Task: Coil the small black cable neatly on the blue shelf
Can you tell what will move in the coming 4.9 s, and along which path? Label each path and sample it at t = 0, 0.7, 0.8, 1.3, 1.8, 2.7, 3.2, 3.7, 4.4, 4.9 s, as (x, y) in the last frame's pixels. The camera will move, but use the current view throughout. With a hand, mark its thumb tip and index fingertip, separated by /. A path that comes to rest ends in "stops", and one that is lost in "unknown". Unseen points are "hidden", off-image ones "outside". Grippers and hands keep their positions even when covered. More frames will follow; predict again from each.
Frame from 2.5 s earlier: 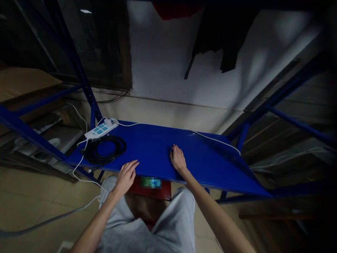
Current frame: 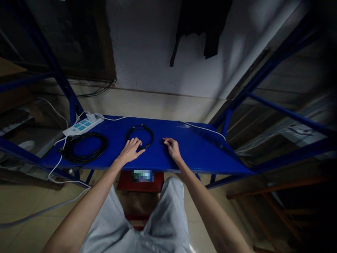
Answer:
left hand: (145, 149)/(142, 146) (145, 150)/(143, 148) (144, 150)/(143, 148) (149, 150)/(146, 145) (148, 147)/(147, 147) (146, 147)/(146, 147) (145, 148)/(148, 146) (147, 150)/(150, 149) (148, 149)/(150, 147) (145, 148)/(149, 146)
right hand: (165, 141)/(165, 143) (164, 145)/(164, 145) (163, 145)/(164, 145) (158, 142)/(157, 141) (154, 146)/(154, 146) (153, 147)/(152, 146) (150, 148)/(151, 149) (150, 150)/(151, 150) (153, 149)/(152, 150) (151, 148)/(152, 148)

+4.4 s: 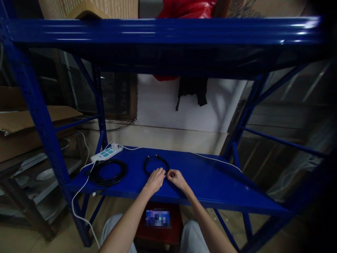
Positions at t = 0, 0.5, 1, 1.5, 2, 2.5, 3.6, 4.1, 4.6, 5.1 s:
right hand: (168, 177)/(167, 177) (166, 174)/(167, 176) (166, 173)/(168, 178) (165, 174)/(166, 177) (166, 173)/(167, 175) (166, 172)/(167, 175) (166, 175)/(164, 178) (164, 179)/(165, 180) stops

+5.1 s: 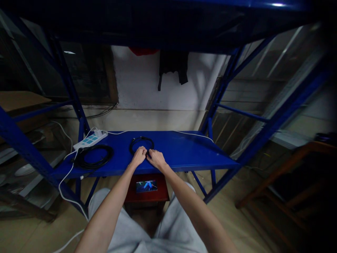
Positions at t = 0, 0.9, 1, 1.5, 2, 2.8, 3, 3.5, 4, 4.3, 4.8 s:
left hand: (145, 150)/(146, 154) (143, 146)/(143, 149) (143, 147)/(143, 150) (144, 148)/(144, 151) (145, 149)/(145, 152) (149, 157)/(149, 156) (142, 153)/(144, 149) (110, 156)/(109, 153) (111, 153)/(112, 151) (110, 151)/(112, 148) (106, 141)/(106, 138)
right hand: (147, 155)/(150, 154) (146, 151)/(146, 149) (143, 151)/(144, 151) (148, 150)/(147, 152) (153, 153)/(151, 154) (184, 150)/(183, 151) (184, 148)/(185, 151) (185, 146)/(186, 149) (186, 147)/(188, 149) (186, 147)/(187, 149) (187, 151)/(187, 151)

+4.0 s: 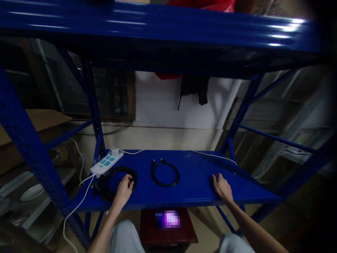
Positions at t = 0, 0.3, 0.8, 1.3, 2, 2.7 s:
coiled black cable: (118, 182) (118, 181) (117, 177) (121, 181) (120, 175) (169, 174)
left hand: (132, 181)/(132, 179) (130, 178)/(131, 175) (129, 167)/(127, 163) (139, 190)/(136, 186) (132, 163)/(125, 169) (179, 183)/(173, 187)
right hand: (214, 175)/(215, 177) (214, 175)/(214, 178) (216, 181)/(215, 180) (215, 181)/(214, 180) (214, 180)/(214, 181) (191, 175)/(187, 182)

